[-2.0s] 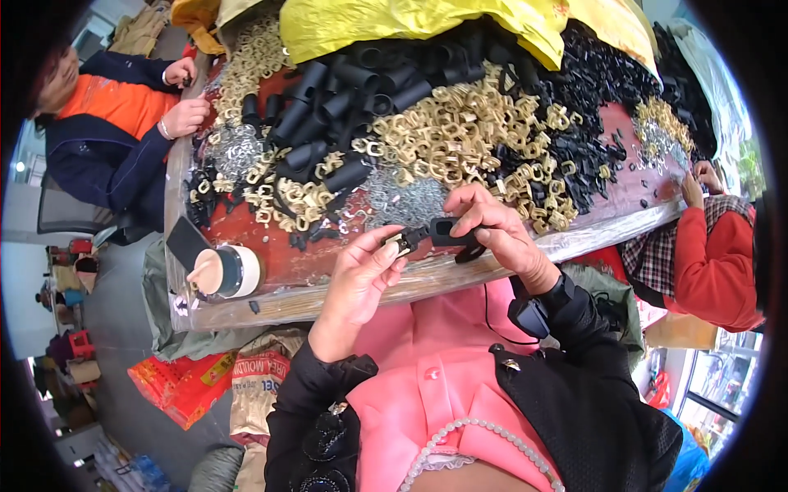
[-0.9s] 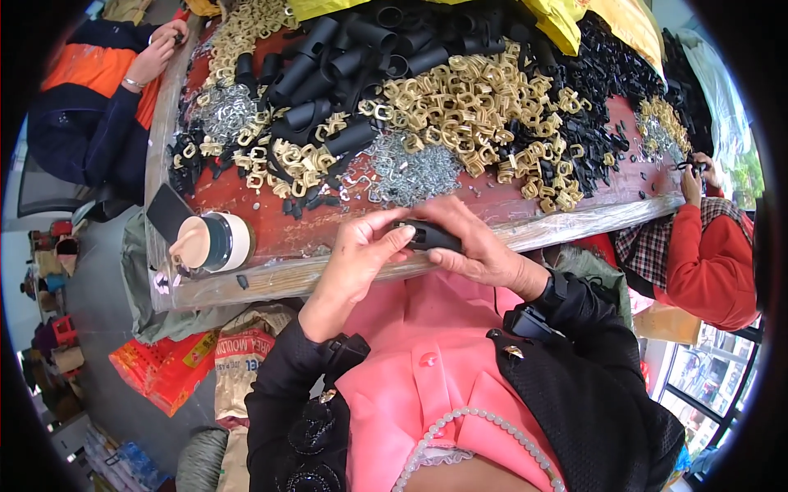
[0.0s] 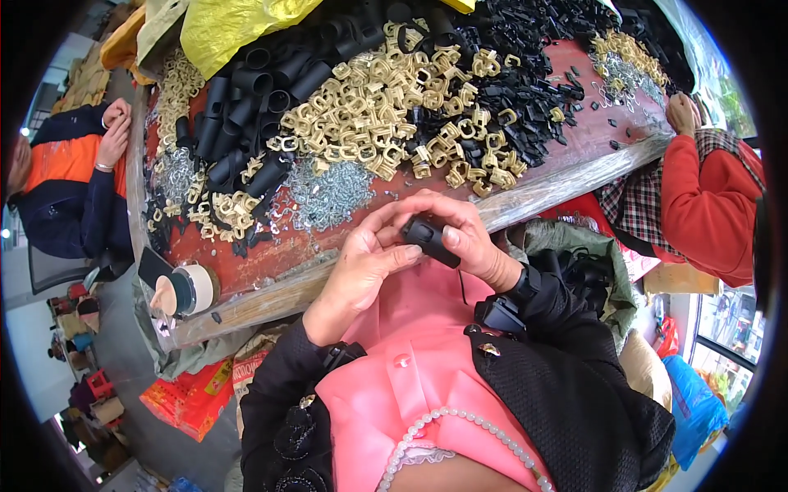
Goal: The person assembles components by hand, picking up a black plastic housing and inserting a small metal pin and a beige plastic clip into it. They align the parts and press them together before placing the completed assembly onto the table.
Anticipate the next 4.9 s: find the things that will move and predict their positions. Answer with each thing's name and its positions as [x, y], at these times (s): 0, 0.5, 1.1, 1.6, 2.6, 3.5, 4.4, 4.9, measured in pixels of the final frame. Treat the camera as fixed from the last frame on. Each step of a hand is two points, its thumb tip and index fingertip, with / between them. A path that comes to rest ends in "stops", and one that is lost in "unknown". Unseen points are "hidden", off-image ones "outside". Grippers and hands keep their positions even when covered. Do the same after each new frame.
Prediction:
black plastic housing: hidden hidden hidden hidden [480, 79] [295, 247] [349, 231] [328, 229]
black plastic tube sleeve: [267, 176] [267, 176] [267, 176] [268, 178] [266, 194] stops
left hand: [416, 249]/[406, 202] [329, 249]/[310, 210] [383, 131]/[381, 118] [272, 190]/[260, 173] [420, 169]/[405, 128] [313, 245]/[310, 242] [371, 231]/[367, 222] [346, 226]/[351, 225]
right hand: [438, 239]/[399, 210] [559, 255]/[567, 235] [439, 145]/[435, 123] [450, 146]/[447, 126] [482, 92]/[487, 77] [378, 235]/[365, 227] [377, 221]/[377, 225] [396, 209]/[387, 197]

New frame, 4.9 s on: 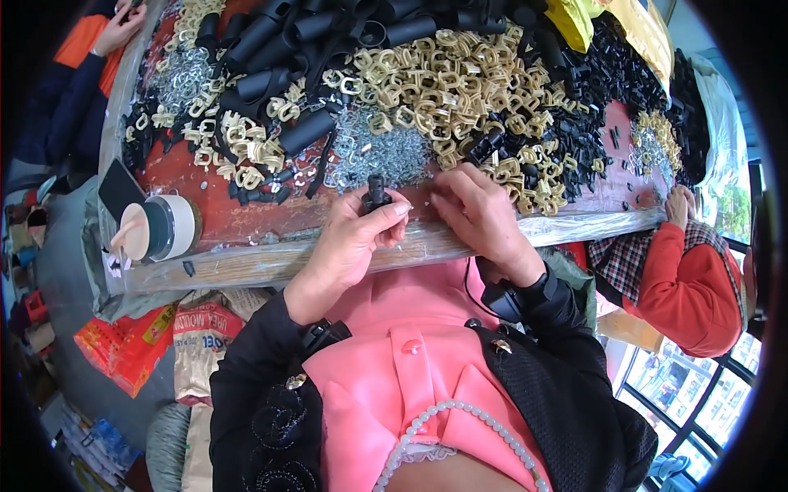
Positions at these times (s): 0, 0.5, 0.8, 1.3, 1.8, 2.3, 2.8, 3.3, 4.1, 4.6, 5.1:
black plastic housing: [376, 198] [373, 217] [394, 209] [434, 206] [418, 227] [427, 218] [450, 203] [416, 215] [426, 222] [439, 215] [404, 230]
left hand: [402, 202]/[403, 202] [397, 224]/[397, 228] [411, 217]/[418, 214] [419, 207]/[434, 197] [415, 243]/[433, 225] [426, 229]/[438, 211] [442, 209]/[455, 202] [399, 223]/[418, 212] [412, 232]/[425, 217] [422, 223]/[435, 212] [387, 234]/[404, 224]
right hand: [444, 199]/[444, 184] [417, 235]/[416, 224] [431, 225]/[434, 218] [443, 226]/[446, 218] [429, 250]/[428, 241] [436, 237]/[438, 229] [492, 203]/[495, 192] [499, 192]/[501, 175] [434, 267]/[427, 230] [452, 261]/[446, 231] [531, 194]/[536, 181]

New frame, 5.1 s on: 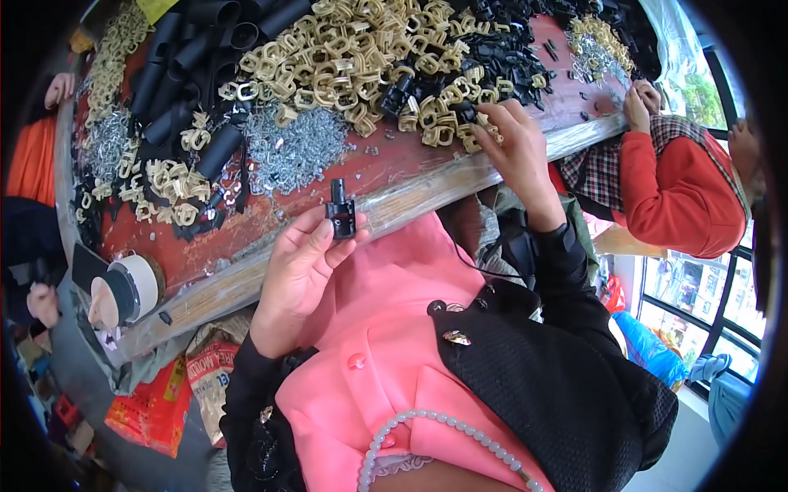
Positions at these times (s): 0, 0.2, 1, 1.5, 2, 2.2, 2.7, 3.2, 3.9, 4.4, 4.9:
black plastic housing: [341, 212] [352, 202] [270, 226] [267, 226] [280, 203] [290, 178] [295, 164] [267, 202] [322, 181] [342, 197] [311, 220]
U-shaped metal pin: hidden hidden hidden hidden [305, 106] [327, 101] [357, 178] [304, 197] [333, 183] [345, 181] [358, 180]
left hand: [323, 222]/[341, 205] [335, 212]/[352, 196] [256, 246]/[272, 220] [253, 246]/[270, 220] [268, 223]/[281, 201] [276, 198]/[291, 175] [279, 185]/[299, 160] [260, 222]/[267, 196] [306, 200]/[318, 178] [325, 207]/[345, 185] [302, 238]/[317, 218]
right hand: [471, 131]/[472, 116] [472, 105]/[477, 96] [304, 131]/[292, 125] [312, 90]/[308, 84] [316, 95]/[326, 88] [331, 116]/[345, 115] [331, 169]/[341, 166] [305, 197]/[315, 187] [351, 180]/[355, 175] [368, 210]/[366, 199] [422, 149]/[427, 136]

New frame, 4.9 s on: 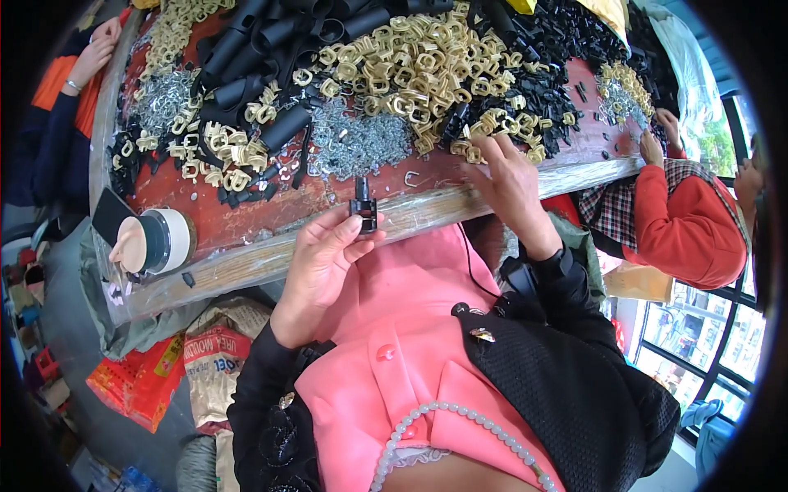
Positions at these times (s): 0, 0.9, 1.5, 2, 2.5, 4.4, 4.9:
black plastic housing: [363, 207] [411, 173] [388, 201] [358, 180] [261, 231] [315, 186] [292, 210]
thin black plastic lever: [303, 157] [303, 157] [303, 157] [303, 157] [303, 157] [296, 156] [327, 154]
beige plastic clip: [475, 153] [430, 176] [387, 209] [359, 189] [266, 239] [317, 198] [294, 220]
left hand: [353, 222]/[367, 207] [397, 185]/[408, 171] [376, 219]/[387, 198] [348, 190]/[361, 179] [258, 245]/[267, 226] [308, 204]/[321, 189] [287, 220]/[293, 200]
right hand: [466, 163]/[472, 151] [442, 170]/[431, 175] [393, 213]/[394, 192] [494, 143]/[497, 130] [330, 194]/[316, 186] [327, 187]/[308, 164] [304, 139]/[291, 106]

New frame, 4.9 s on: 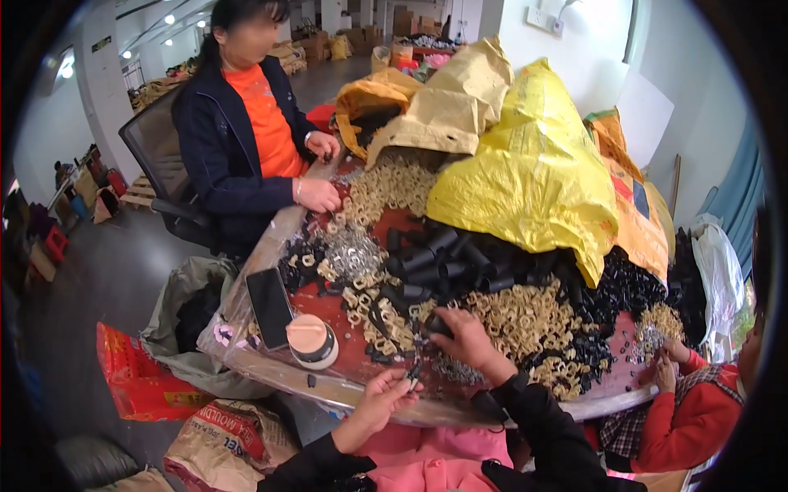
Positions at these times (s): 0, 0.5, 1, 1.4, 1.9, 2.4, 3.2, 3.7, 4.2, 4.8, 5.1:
black plastic housing: [410, 378] [465, 374] [471, 384] [458, 390] [470, 392] [499, 380] hidden hidden hidden hidden hidden
black plastic tube sleeve: [440, 326] [495, 378] [497, 387] [481, 394] [490, 406] [514, 394] [542, 416] hidden hidden hidden hidden
thin black plastic lever: [454, 354] [470, 361] [485, 366] [467, 373] hidden hidden hidden hidden hidden hidden hidden
beige plastic clip: [408, 384] [461, 374] [473, 383] [459, 388] hidden hidden hidden hidden hidden hidden hidden
black plastic housing: [529, 358] [529, 358] [529, 358] [529, 358] [529, 358] [529, 358] [529, 358] [531, 355] [511, 340] [465, 374] [473, 380]
left hand: [405, 382]/[412, 372] [459, 375]/[463, 362] [478, 387]/[476, 374] [466, 392]/[466, 383] [471, 394]/[468, 372] [493, 398]/[490, 374] [472, 407]/[470, 385] [525, 371]/[525, 354] [509, 352]/[507, 335] [470, 385]/[467, 376] [479, 391]/[475, 383]
right hand: [438, 339]/[439, 314] [503, 350]/[478, 355] [507, 353]/[482, 364] [496, 357]/[470, 369] [517, 400]/[473, 372] [551, 390]/[497, 361] [564, 410]/[531, 400] [555, 422]/[560, 413] [519, 384]/[519, 379] [514, 379]/[515, 372] [512, 378]/[513, 372]

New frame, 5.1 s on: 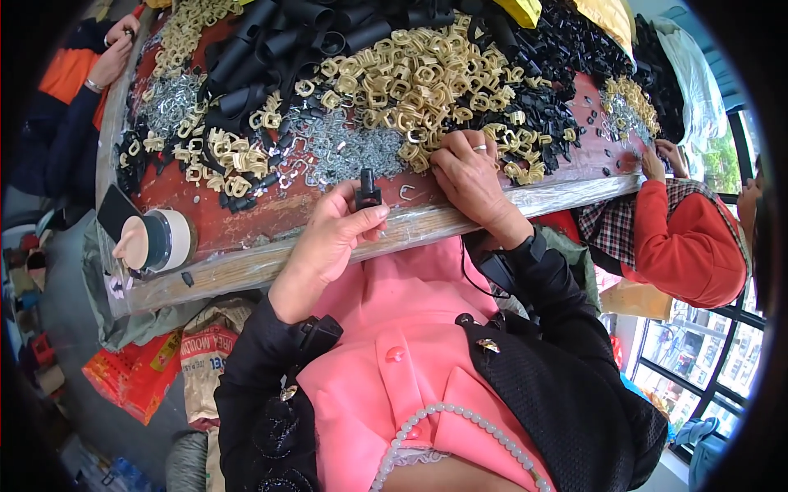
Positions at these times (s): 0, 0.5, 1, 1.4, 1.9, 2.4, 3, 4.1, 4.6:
black plastic housing: [367, 193] [401, 181] [377, 193] [355, 204] [396, 190] [400, 218] [393, 213] [376, 209] hidden
left hand: [384, 207]/[376, 194] [423, 192]/[416, 182] [403, 196]/[397, 199] [376, 200]/[376, 205] [390, 183]/[410, 180] [388, 216]/[409, 208] [381, 216]/[397, 205] [362, 214]/[377, 206] unknown
right hand: [440, 168]/[438, 159] [441, 178]/[443, 171] [409, 196]/[408, 200] [392, 214]/[395, 204] [420, 206]/[424, 194] [412, 232]/[412, 224] [473, 185]/[477, 168] [494, 168]/[504, 161] [483, 117]/[492, 113]

